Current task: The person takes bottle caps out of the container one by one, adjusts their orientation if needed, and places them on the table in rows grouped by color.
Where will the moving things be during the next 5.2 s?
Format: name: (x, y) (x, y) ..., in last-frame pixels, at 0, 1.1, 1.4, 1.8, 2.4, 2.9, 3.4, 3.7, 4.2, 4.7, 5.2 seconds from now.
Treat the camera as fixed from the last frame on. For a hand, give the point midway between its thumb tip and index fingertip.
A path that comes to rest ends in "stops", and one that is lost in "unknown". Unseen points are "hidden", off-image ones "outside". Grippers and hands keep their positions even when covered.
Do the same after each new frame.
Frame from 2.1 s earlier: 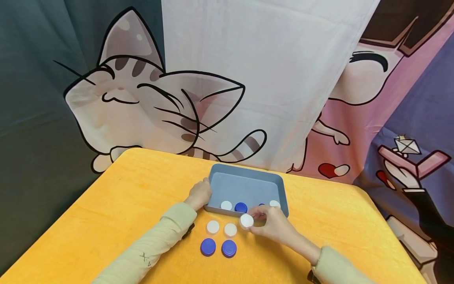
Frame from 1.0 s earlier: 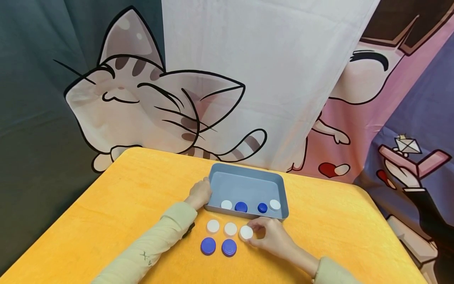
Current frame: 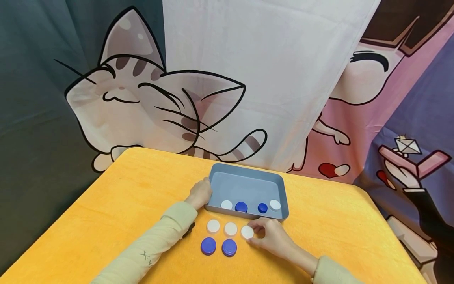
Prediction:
right hand: (247, 237) (247, 235) (247, 233) (249, 226) (252, 213) (258, 203) (261, 200) (261, 203) (260, 207) stops

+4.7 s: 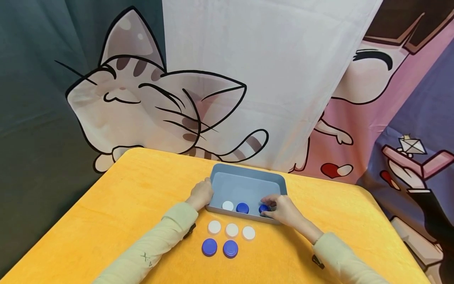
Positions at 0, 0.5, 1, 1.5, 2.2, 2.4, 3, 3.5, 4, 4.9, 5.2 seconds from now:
small blue bottle cap: (263, 208) (263, 209) (264, 208) (263, 206) (259, 216) (257, 220) (253, 236) (250, 247) (249, 251) stops
right hand: (261, 210) (260, 211) (261, 209) (260, 207) (256, 217) (254, 222) (250, 239) (246, 251) (244, 255) stops

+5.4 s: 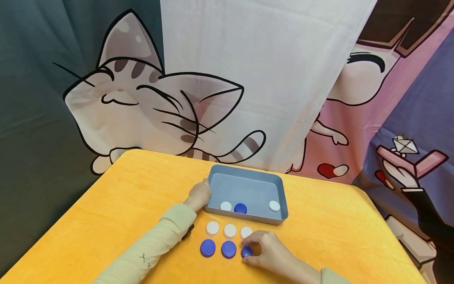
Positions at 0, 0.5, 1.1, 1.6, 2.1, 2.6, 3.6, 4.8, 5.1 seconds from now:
right hand: (240, 255) (243, 246) (250, 229) (264, 209) (271, 203) (272, 204) (271, 208) (271, 204) (271, 203)

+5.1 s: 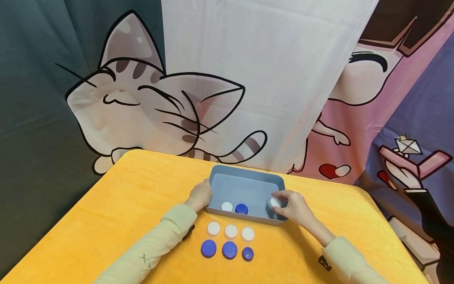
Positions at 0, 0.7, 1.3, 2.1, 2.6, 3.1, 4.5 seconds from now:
white bottle cap: (275, 202) (273, 208) (268, 220) (264, 235) stops
right hand: (272, 203) (269, 207) (265, 221) (259, 237) (257, 239) (257, 239) (255, 222)

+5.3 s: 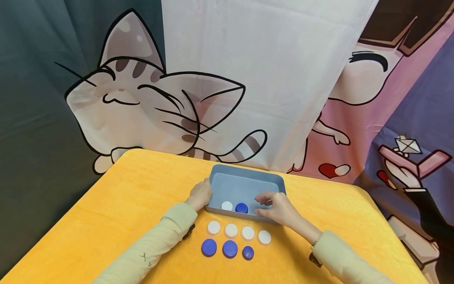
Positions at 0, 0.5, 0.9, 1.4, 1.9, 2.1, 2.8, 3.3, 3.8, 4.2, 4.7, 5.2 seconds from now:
large blue bottle cap: (242, 208) (242, 208) (242, 208) (242, 208) (242, 208) (242, 208) (242, 208) (242, 208) (243, 208) (244, 205) (249, 205) (252, 204)
right hand: (255, 208) (250, 205) (245, 206) (240, 208) (239, 209) (239, 209) (239, 210) (239, 210) (240, 210) (241, 207) (246, 207) (249, 206)

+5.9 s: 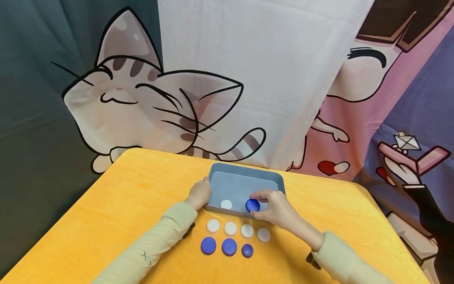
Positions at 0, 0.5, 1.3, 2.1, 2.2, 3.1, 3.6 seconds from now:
large blue bottle cap: (253, 206) (255, 211) (263, 233) (264, 252) stops
right hand: (250, 208) (253, 214) (259, 237) (260, 257) stops

